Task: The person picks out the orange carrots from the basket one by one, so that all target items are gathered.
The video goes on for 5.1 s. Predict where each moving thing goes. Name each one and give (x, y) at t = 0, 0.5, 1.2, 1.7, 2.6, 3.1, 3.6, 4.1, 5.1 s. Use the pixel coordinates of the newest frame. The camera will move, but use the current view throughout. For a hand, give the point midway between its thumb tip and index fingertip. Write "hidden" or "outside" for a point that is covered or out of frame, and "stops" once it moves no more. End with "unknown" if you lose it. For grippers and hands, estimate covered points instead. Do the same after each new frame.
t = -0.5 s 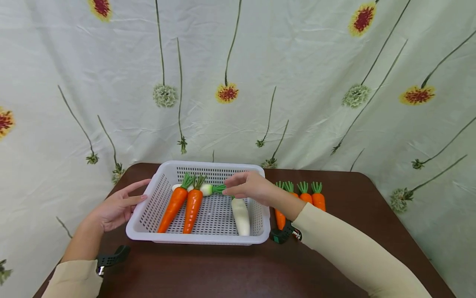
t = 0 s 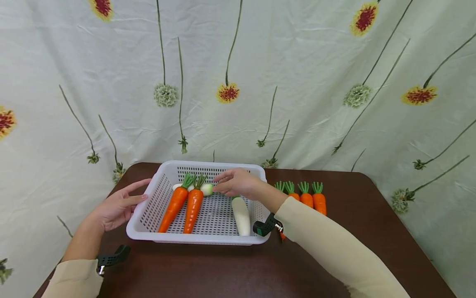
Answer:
orange carrot with olive-green top: (193, 207) (193, 207) (193, 207) (193, 207) (192, 207) (196, 206) (201, 205) (208, 201) (220, 197)
right hand: (203, 185) (192, 185) (189, 189) (186, 194) (180, 196) (182, 195) (186, 192) (192, 186) (204, 180)

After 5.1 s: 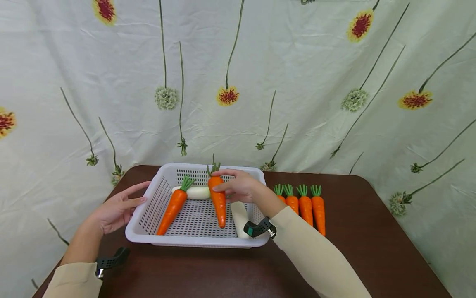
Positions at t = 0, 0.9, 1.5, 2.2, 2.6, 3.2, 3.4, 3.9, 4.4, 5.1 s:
orange carrot with olive-green top: (219, 198) (237, 196) (253, 198) (269, 199) (279, 202) (295, 207) (301, 207) (314, 210) (324, 212) (333, 213)
right hand: (203, 181) (224, 178) (241, 179) (259, 181) (268, 183) (285, 187) (291, 189) (304, 192) (314, 195) (323, 198)

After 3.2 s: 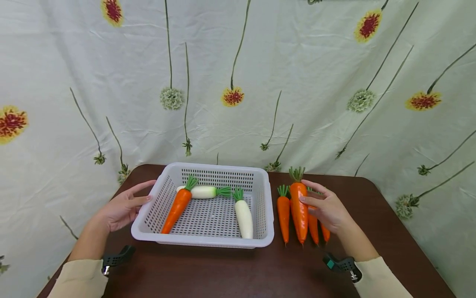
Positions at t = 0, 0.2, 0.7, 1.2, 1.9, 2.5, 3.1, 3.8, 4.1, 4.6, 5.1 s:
orange carrot with olive-green top: (300, 208) (305, 208) (318, 211) (329, 214) (338, 215) stops
right hand: (289, 188) (295, 190) (308, 193) (319, 197) (328, 200) (326, 202) stops

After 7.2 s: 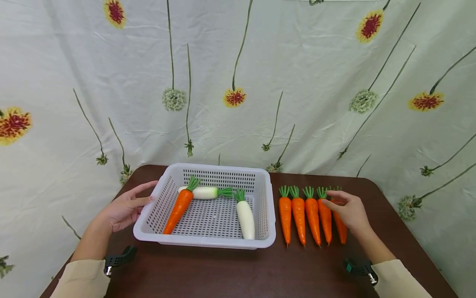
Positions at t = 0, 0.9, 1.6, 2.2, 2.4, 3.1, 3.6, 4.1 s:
right hand: (314, 196) (289, 201) (269, 202) (252, 200) (246, 200) (226, 200) (213, 197) (204, 194)

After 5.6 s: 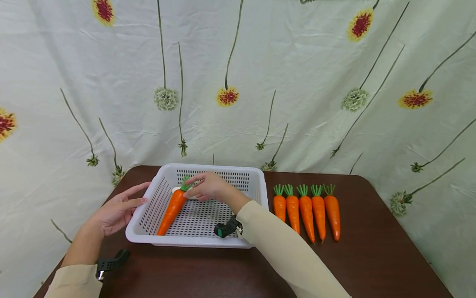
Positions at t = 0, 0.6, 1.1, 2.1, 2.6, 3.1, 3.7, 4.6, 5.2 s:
orange carrot with bright green top: (173, 209) (173, 209) (173, 209) (172, 209) (173, 209) (178, 207) (182, 205) (195, 199) (201, 196)
right hand: (175, 191) (171, 187) (171, 190) (165, 196) (166, 195) (169, 192) (171, 190) (182, 184) (189, 180)

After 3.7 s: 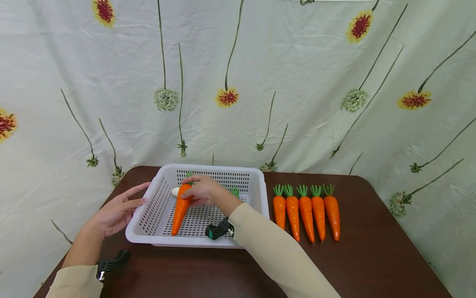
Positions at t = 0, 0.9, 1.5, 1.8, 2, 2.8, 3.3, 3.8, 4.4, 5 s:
orange carrot with bright green top: (182, 205) (195, 199) (201, 197) (205, 199) (207, 198) (215, 200) (219, 201) (224, 200) (230, 201) (238, 201)
right hand: (171, 190) (182, 184) (189, 181) (194, 180) (196, 179) (203, 181) (208, 181) (211, 182) (218, 181) (228, 181)

